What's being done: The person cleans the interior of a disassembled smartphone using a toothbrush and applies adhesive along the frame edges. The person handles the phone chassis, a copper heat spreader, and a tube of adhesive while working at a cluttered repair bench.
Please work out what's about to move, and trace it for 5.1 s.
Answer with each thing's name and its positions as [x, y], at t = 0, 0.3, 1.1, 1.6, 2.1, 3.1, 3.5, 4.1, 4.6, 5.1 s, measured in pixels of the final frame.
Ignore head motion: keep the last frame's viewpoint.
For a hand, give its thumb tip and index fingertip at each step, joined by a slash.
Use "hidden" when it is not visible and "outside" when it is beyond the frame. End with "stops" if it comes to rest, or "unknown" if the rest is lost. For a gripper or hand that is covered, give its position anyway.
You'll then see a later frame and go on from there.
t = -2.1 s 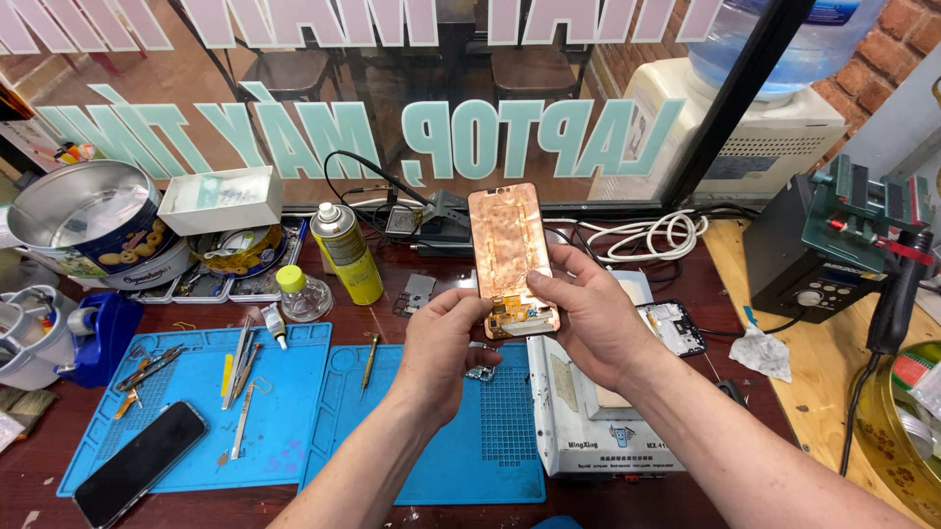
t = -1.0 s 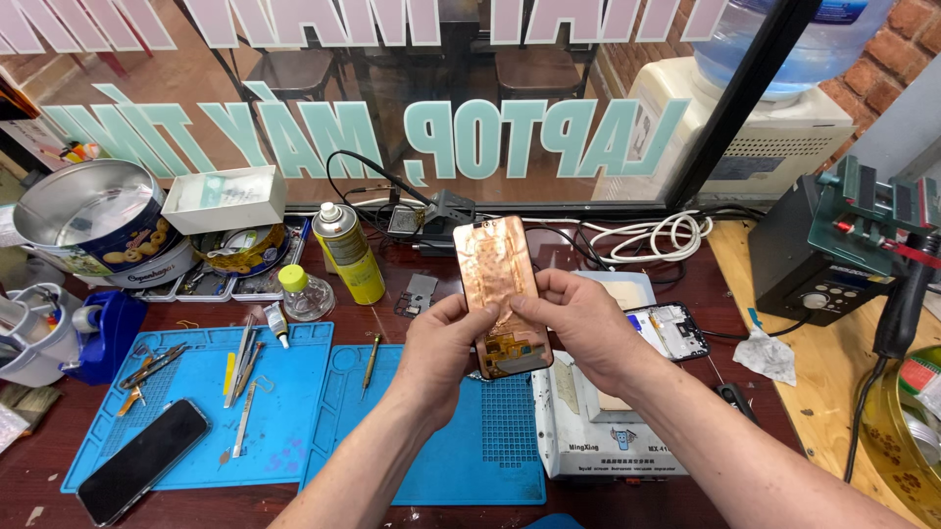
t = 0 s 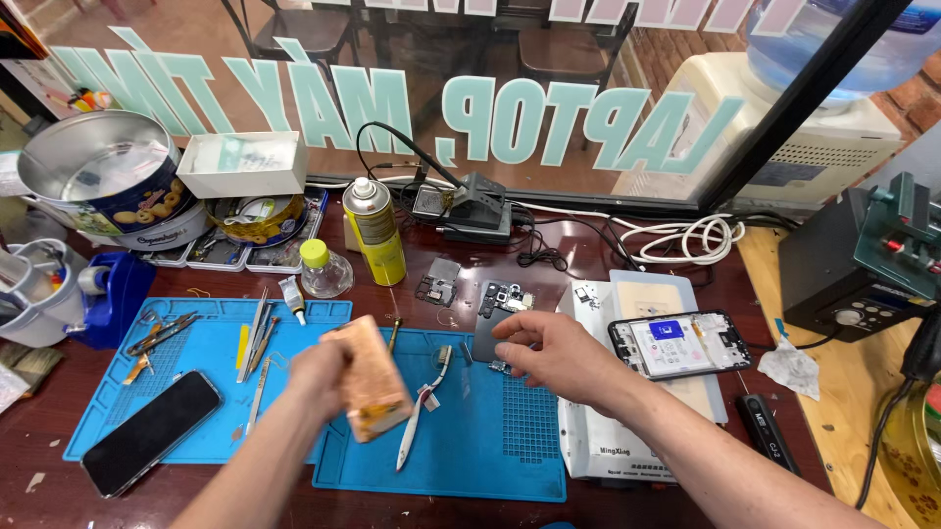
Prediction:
copper-backed phone display panel: [368, 378] [319, 383] [327, 379] stops
black and silver phone chassis: [679, 345] [679, 345] [679, 345] [663, 340] [660, 335] [680, 281] [665, 293] [656, 304] [655, 312] [651, 317]
left hand: [350, 346]/[356, 339] [318, 355]/[310, 341] [455, 309]/[445, 283] [695, 385]/[661, 326] [690, 378]/[654, 325] [677, 264]/[641, 228] [638, 267]/[626, 247] [631, 266]/[608, 276] [630, 271]/[612, 277] [619, 282]/[609, 285]
right hand: [500, 350]/[493, 337] [470, 346]/[464, 340] [607, 318]/[610, 286] [726, 339]/[718, 322] [725, 341]/[709, 345] [698, 341]/[729, 271] [689, 358]/[741, 281] [684, 364]/[731, 283] [682, 371]/[730, 291] [681, 377]/[727, 297]

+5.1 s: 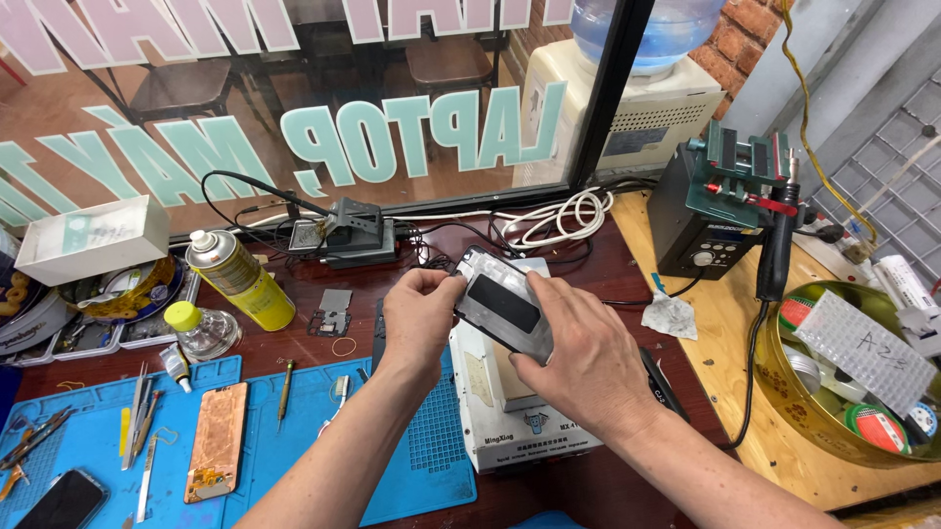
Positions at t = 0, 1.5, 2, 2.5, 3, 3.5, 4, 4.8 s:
black and silver phone chassis: [504, 304] [502, 312] [501, 318] [502, 324] [515, 327] [517, 329] [512, 330] [524, 348]
left hand: [462, 279]/[459, 283] [466, 279]/[462, 275] [466, 277]/[463, 286] [445, 281]/[458, 279] [446, 306]/[452, 299] [463, 340]/[457, 318] [477, 351]/[462, 324] [459, 419]/[454, 418]
right hand: [521, 356]/[540, 273] [511, 370]/[539, 284] [514, 374]/[537, 291] [517, 377]/[539, 292] [521, 376]/[548, 297] [521, 376]/[552, 319] [512, 380]/[539, 312] [448, 389]/[449, 391]

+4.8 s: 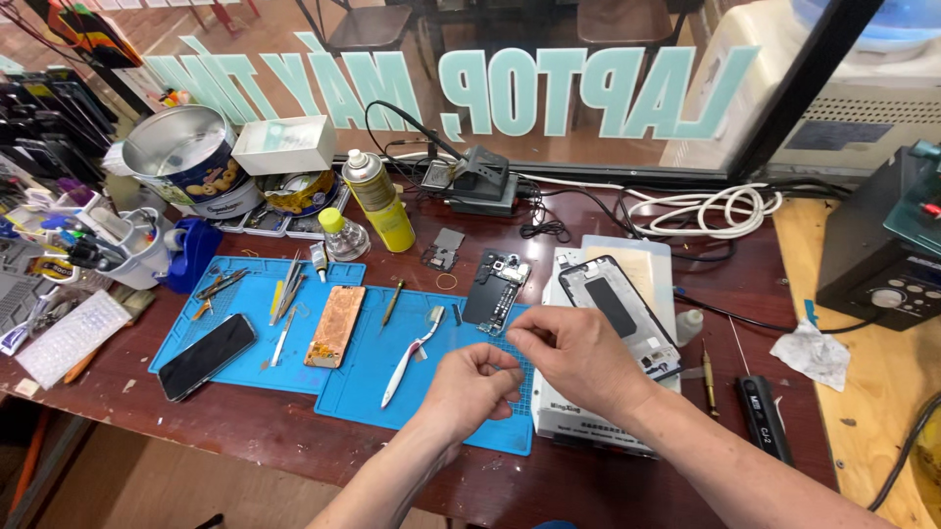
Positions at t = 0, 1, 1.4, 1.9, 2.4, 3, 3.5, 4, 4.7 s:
yellow and white adhesive tube: [319, 259] [296, 257] [287, 261] [403, 244] [635, 256] [617, 272] [604, 249] [595, 242] [593, 261]
small white tube cap: [322, 276] hidden hidden hidden hidden hidden hidden [542, 253] [544, 263]
left hand: [522, 374]/[517, 372] [338, 281]/[324, 301] [320, 289]/[318, 304] [427, 303]/[424, 308] [583, 308]/[568, 300] [577, 308]/[563, 306] [563, 284]/[563, 315] [538, 242]/[551, 283] [550, 255]/[556, 291]
right hand: [517, 340]/[518, 343] [390, 314]/[401, 311] [384, 315]/[392, 311] [433, 273]/[441, 294] [609, 257]/[611, 295] [592, 279]/[595, 297] [595, 276]/[585, 263] [606, 248]/[594, 263] [619, 255]/[599, 267]

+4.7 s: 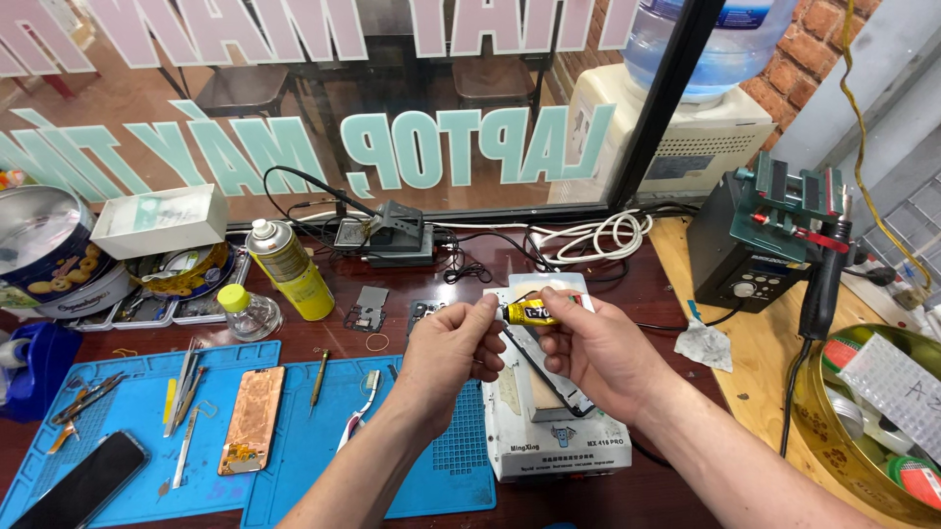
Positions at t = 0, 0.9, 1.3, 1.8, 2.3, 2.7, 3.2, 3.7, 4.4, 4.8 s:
yellow and white adhesive tube: [545, 309] [541, 312] [548, 312] [557, 305] [531, 298] [548, 308] [528, 311] [530, 318] [544, 323] [567, 333]
small white tube cap: [496, 313] [488, 318] [490, 313] [467, 302] [382, 355] [346, 377] [339, 402] stops
left hand: [490, 300]/[500, 333] [480, 309]/[488, 310] [476, 296]/[485, 331] [455, 293]/[467, 313] [472, 319]/[480, 312] [348, 377]/[350, 374] [334, 396]/[322, 397] [526, 288]/[540, 283] [560, 340]/[558, 313] [572, 347]/[577, 325]
right hand: [552, 291]/[536, 304] [546, 297]/[534, 313] [550, 299]/[542, 315] [558, 292]/[554, 305] [536, 301]/[531, 300] [555, 304]/[544, 313] [539, 318]/[529, 316] [535, 323]/[518, 324] [585, 329]/[578, 320] [602, 332]/[601, 329]

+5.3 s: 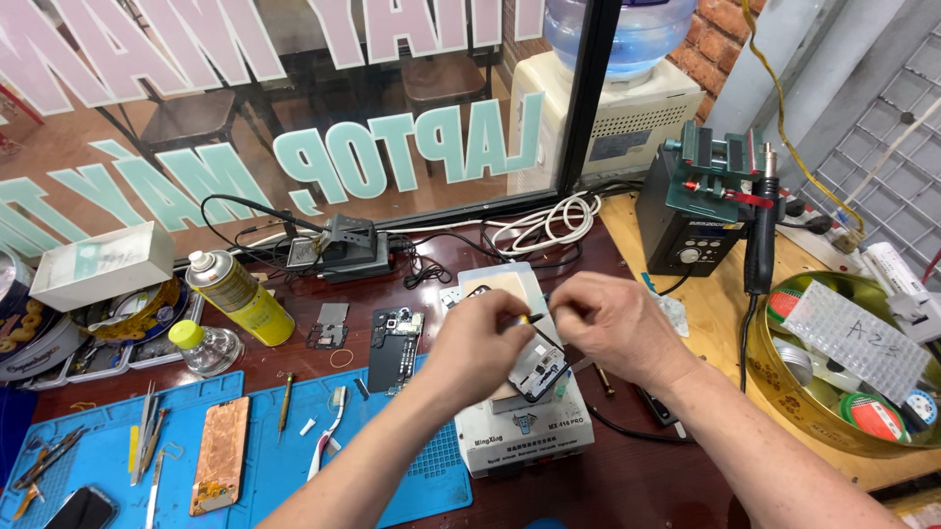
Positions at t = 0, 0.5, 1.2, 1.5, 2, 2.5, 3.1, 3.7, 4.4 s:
black and silver phone chassis: [526, 356] [526, 356] [526, 356] [526, 356] [526, 356] [496, 337] [492, 330] [477, 348] [490, 344]
yellow and white adhesive tube: [518, 322] [512, 357] [505, 344] [510, 332] [532, 311] [542, 309] [537, 298] [557, 291] [578, 273]
left hand: [533, 330]/[524, 313] [524, 313]/[544, 326] [500, 310]/[499, 314] [483, 310]/[491, 307] [479, 339]/[476, 331] [476, 361]/[477, 350] [497, 346]/[473, 328] [478, 351]/[460, 325] [470, 333]/[452, 314]
right hand: [568, 311]/[562, 307] [596, 287]/[592, 303] [633, 294]/[646, 266] [542, 300]/[531, 292] [529, 323]/[524, 327] [539, 316]/[540, 323] [536, 308]/[534, 314] [550, 297]/[551, 292] [565, 274]/[560, 273]

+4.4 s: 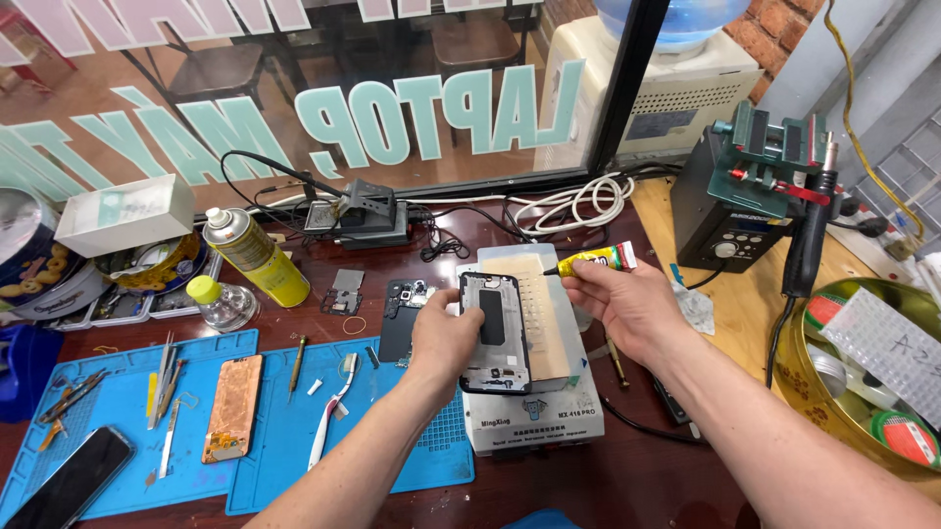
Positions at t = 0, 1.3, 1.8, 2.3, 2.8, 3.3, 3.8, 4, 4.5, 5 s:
black and silver phone chassis: [494, 331] [489, 326] [489, 326] [488, 326] [491, 324] [492, 324] [493, 311] stops
yellow and white adhesive tube: [595, 262] [546, 255] [546, 257] [550, 258] [552, 261] [554, 255] [575, 244] [576, 252] [557, 256] [544, 252]
left hand: [476, 314]/[460, 293] [476, 314]/[460, 290] [476, 316]/[461, 292] [475, 315]/[461, 291] [480, 313]/[472, 306] [480, 310]/[475, 309] [487, 294]/[478, 289] [488, 296]/[474, 287] [481, 309]/[463, 292] [486, 305]/[465, 284]
right hand: [581, 262]/[576, 260] [528, 257]/[530, 259] [531, 258]/[534, 263] [535, 259]/[540, 266] [537, 261]/[555, 269] [537, 256]/[541, 256] [562, 244]/[567, 239] [567, 250]/[567, 251] [544, 256]/[545, 255] [532, 252]/[535, 252]

